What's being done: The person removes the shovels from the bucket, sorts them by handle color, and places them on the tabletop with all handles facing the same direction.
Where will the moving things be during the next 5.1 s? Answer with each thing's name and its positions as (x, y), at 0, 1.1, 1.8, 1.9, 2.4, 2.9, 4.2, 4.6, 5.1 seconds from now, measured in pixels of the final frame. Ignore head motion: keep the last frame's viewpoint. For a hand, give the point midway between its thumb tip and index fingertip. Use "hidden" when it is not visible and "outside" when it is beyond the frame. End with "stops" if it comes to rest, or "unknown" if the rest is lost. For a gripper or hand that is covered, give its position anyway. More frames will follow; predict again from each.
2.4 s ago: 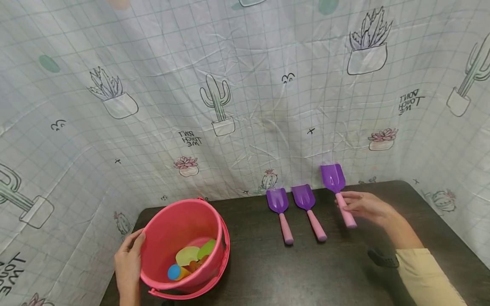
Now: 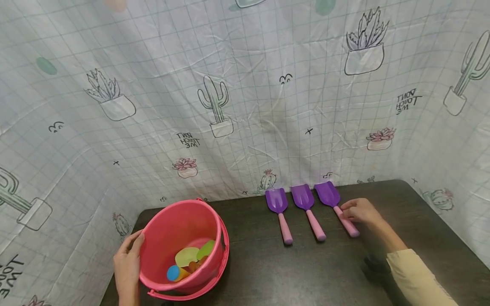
right hand: (349, 212) (348, 202) (337, 192) (335, 191) (324, 184) (313, 180) (273, 183) (265, 187) (253, 193)

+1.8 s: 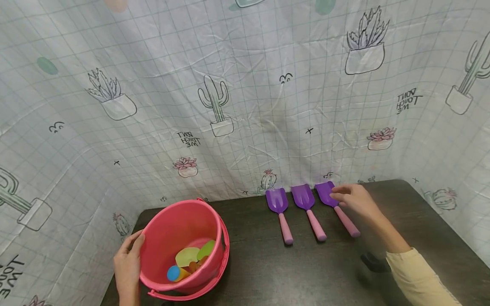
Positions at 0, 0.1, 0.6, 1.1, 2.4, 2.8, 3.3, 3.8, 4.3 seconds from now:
right hand: (337, 192) (335, 191) (324, 184) (314, 179) (273, 183) (265, 187) (253, 192) (244, 198) (232, 205)

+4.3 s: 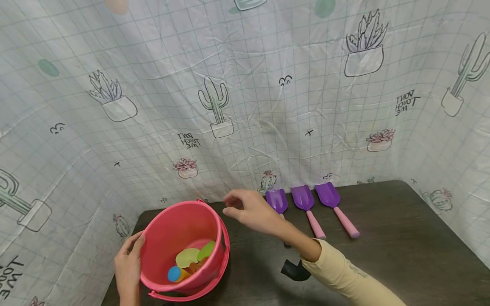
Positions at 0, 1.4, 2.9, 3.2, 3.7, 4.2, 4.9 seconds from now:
right hand: (232, 206) (211, 220) (196, 255) (194, 256) (188, 256) (193, 261) (203, 261)

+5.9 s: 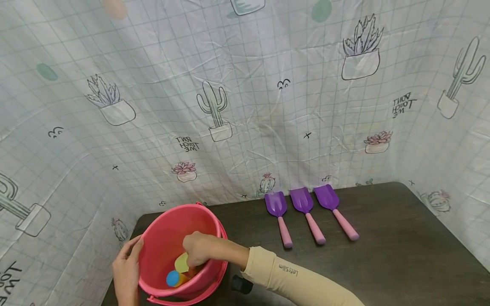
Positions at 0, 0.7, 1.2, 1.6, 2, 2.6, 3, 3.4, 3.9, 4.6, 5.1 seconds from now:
green trowel with wooden handle: hidden (193, 258) (194, 254) (192, 244) (190, 233) (188, 224) (190, 217) (197, 198) (204, 194) (227, 181) (239, 181)
right hand: (203, 265) (206, 249) (208, 243) (207, 233) (208, 224) (211, 217) (213, 210) (218, 203) (224, 195) (242, 189) (253, 189)

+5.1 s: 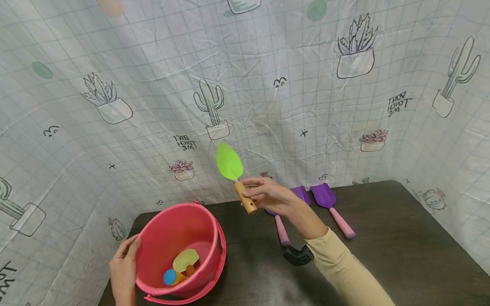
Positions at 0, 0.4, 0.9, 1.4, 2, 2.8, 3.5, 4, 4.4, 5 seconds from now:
green trowel with wooden handle: (236, 179) (243, 180) (249, 182) (254, 183) (260, 185) (267, 190) (275, 196) (277, 202) (280, 213) (293, 225)
right hand: (250, 188) (255, 190) (260, 191) (266, 193) (273, 196) (279, 200) (286, 206) (288, 211) (292, 220) (304, 231)

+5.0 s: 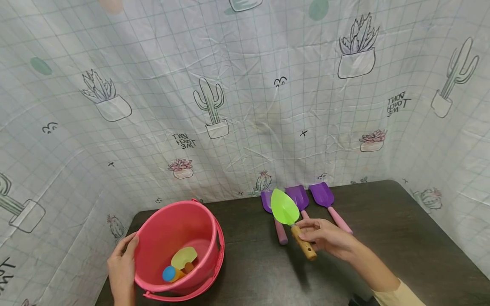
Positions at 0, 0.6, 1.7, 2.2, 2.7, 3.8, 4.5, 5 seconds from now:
green trowel with wooden handle: (292, 224) (296, 241) (307, 271) (309, 275) (308, 281) stops
right hand: (303, 230) (307, 249) (319, 280) (321, 285) (324, 293) (316, 274) (296, 257) (286, 254)

